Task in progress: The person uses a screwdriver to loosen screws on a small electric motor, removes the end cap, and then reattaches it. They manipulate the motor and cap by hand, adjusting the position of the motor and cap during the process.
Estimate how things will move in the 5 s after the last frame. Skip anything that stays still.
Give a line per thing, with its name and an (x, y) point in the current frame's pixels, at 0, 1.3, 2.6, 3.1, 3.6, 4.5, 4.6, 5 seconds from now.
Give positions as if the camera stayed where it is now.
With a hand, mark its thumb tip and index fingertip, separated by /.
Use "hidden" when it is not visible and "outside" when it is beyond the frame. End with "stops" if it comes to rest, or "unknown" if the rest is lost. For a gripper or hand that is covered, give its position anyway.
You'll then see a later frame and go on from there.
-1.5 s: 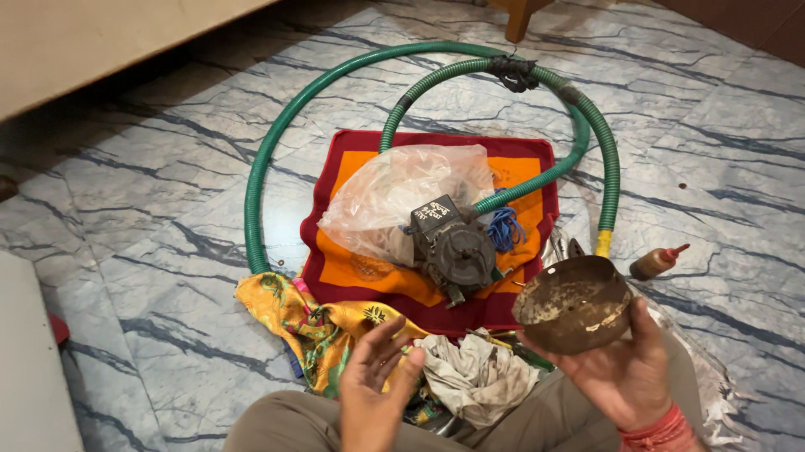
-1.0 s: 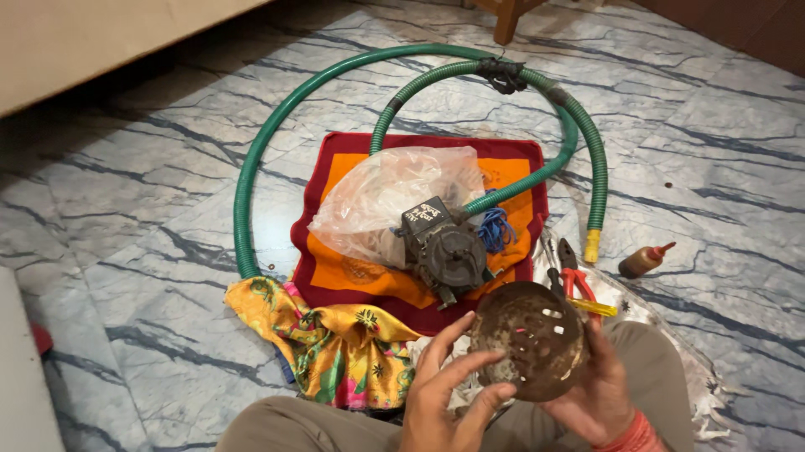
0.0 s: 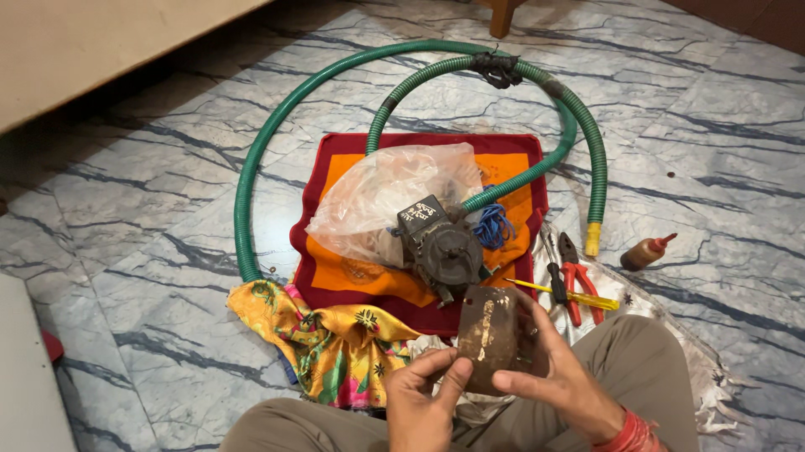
rusty slotted motor end cap: (493, 339) (514, 254) (483, 243) (507, 232) (525, 240) (487, 247) (487, 247) (452, 248)
small dark electric pump motor: (441, 247) (414, 242) (420, 251) stops
left hand: (467, 363)/(466, 354) (438, 283)/(408, 263) (381, 256)/(371, 249) (382, 258)/(376, 249) (377, 256)/(370, 248) stops
right hand: (497, 377)/(507, 292) (492, 282)/(552, 219) (468, 283)/(504, 198) (489, 263)/(546, 190) (508, 264)/(565, 198) (469, 276)/(518, 203) (469, 276)/(520, 205) (434, 282)/(481, 198)

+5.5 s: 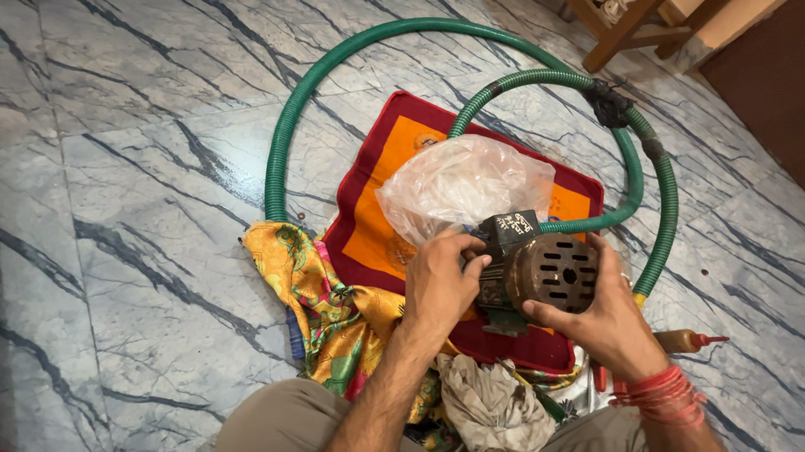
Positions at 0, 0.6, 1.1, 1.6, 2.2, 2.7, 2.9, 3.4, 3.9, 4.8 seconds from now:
rusty slotted motor end cap: (553, 277) (553, 273) (514, 270) (490, 283) (462, 277) (472, 274) (477, 270) (491, 272) (514, 269) (514, 267)
small dark electric pump motor: (502, 267) (502, 247) stops
left hand: (487, 258)/(480, 245) (513, 280)/(501, 245) (529, 332)/(487, 230) (530, 333)/(500, 224) (506, 314)/(462, 218) (526, 305)/(470, 216) (530, 301)/(477, 213) (542, 303)/(499, 217) (564, 308)/(527, 212) (581, 297)/(517, 229)
right hand: (527, 309)/(594, 235) (545, 317)/(598, 247) (595, 301)/(601, 275) (569, 253)/(567, 246) (590, 253)/(592, 244) (585, 255)/(586, 247) stops

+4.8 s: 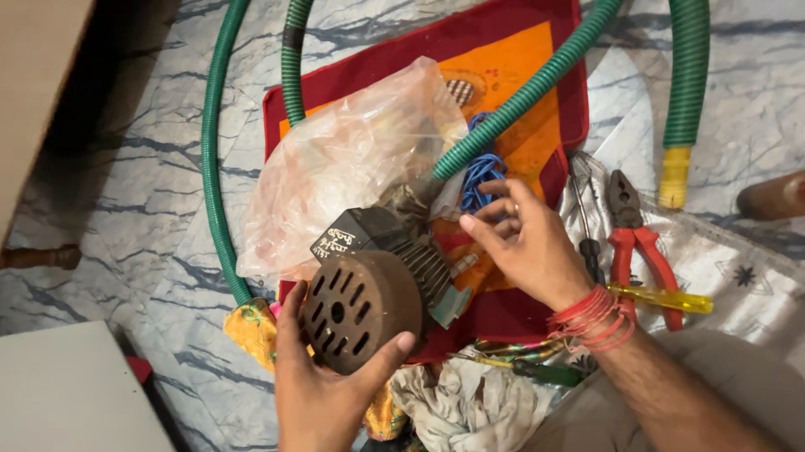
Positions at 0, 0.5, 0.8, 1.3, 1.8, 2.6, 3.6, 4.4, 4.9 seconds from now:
rusty slotted motor end cap: (360, 310) (369, 311) (372, 311) (404, 303) (404, 303) (356, 315) (341, 329) (368, 303) (365, 299)
small dark electric pump motor: (392, 255) (392, 255) (392, 255) (392, 255) (392, 255) (392, 255) (398, 259) (401, 256) (430, 219)
left hand: (403, 341)/(308, 289) (422, 340)/(296, 289) (429, 354)/(298, 291) (291, 362)/(257, 320) (216, 350)/(212, 321) (214, 328)/(219, 306) (224, 324)/(228, 303) (244, 329)/(243, 305) (322, 321)/(327, 301)
right hand: (467, 222)/(483, 193) (464, 225)/(480, 196) (466, 229)/(481, 202) (547, 235)/(556, 211) (571, 371)/(600, 340) (309, 400)/(293, 274) (312, 414)/(268, 306) (344, 404)/(309, 268) (350, 400)/(300, 262)

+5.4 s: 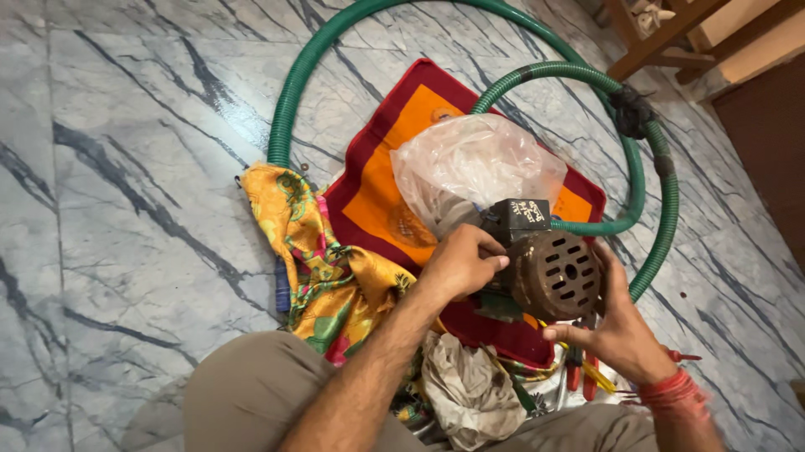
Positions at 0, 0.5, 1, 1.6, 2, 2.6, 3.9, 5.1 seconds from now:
small dark electric pump motor: (509, 251) (509, 251) (510, 251) (514, 247) (514, 247) (515, 246) (521, 246) (529, 232)
left hand: (504, 262)/(501, 253) (504, 261)/(498, 253) (503, 262)/(498, 253) (508, 261)/(497, 257) (507, 261)/(499, 256) (508, 259)/(501, 256) (529, 254)/(510, 235) (557, 328)/(552, 226)
right hand: (543, 335)/(595, 239) (523, 304)/(595, 233) (525, 300)/(594, 232) (520, 294)/(604, 234) (520, 291)/(612, 241) (520, 292)/(606, 240) (615, 310)/(601, 295) (584, 284)/(599, 258)

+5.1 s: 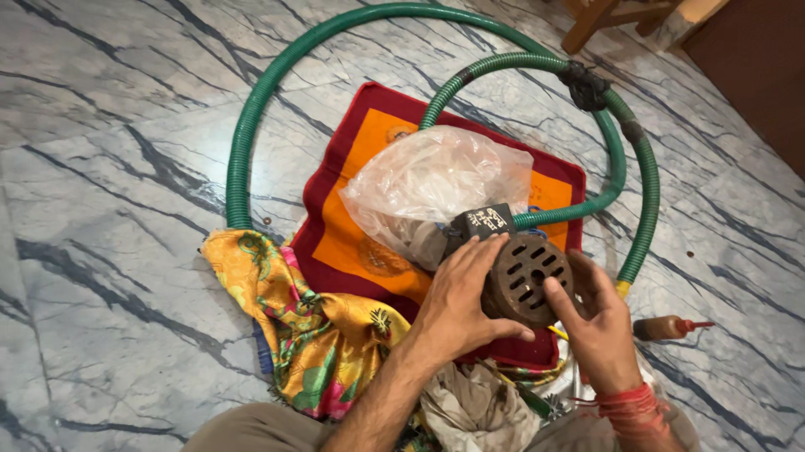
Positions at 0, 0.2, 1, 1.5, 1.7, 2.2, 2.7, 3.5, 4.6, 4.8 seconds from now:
rusty slotted motor end cap: (528, 279) (529, 278) (522, 276) (518, 274) (525, 271) (578, 359) stops
small dark electric pump motor: (479, 245) (475, 240) (480, 258) (474, 255) (475, 253) (472, 270) (469, 273) (517, 306) (540, 311) (538, 306)
left hand: (527, 339)/(501, 234) (520, 333)/(500, 238) (464, 269)/(462, 255) (473, 277)/(471, 269) (473, 274)/(470, 265) (409, 243)/(389, 232) (423, 254)/(412, 248) (469, 263)/(458, 247) (525, 334)/(500, 322) (546, 358)/(534, 345)
right hand: (550, 285)/(565, 252) (513, 301)/(574, 240) (495, 319)/(557, 234) (489, 317)/(550, 232) (498, 309)/(553, 227) (442, 237)/(490, 221) (457, 243)/(492, 220) (523, 293)/(547, 247) (547, 303)/(561, 260) (552, 302)/(560, 257)

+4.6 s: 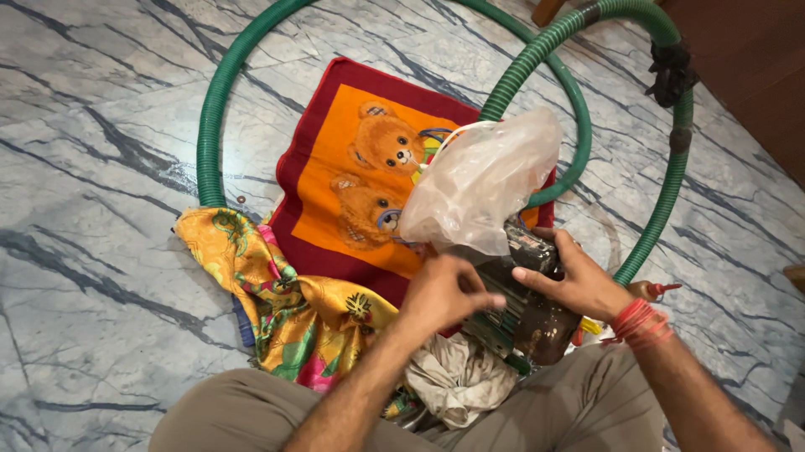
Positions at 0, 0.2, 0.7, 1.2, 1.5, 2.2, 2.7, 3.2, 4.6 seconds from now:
rusty slotted motor end cap: (548, 329) (548, 329) (548, 329) (548, 329) (546, 318) (554, 309) (553, 311) (596, 322) (559, 311)
left hand: (497, 305)/(474, 295) (518, 328)/(507, 316) (499, 256)/(487, 250) (553, 281)/(531, 254) (556, 233)/(522, 240) (563, 238)/(545, 221) (564, 237)/(543, 224) (565, 231)/(546, 224) (557, 222)/(546, 227)
right hand: (519, 275)/(533, 232) (524, 273)/(532, 229) (527, 273)/(534, 230) (568, 243)/(550, 224) (583, 235)/(560, 225) (527, 343)/(574, 273) (528, 345)/(578, 275) (560, 354)/(628, 284) (535, 345)/(596, 273)

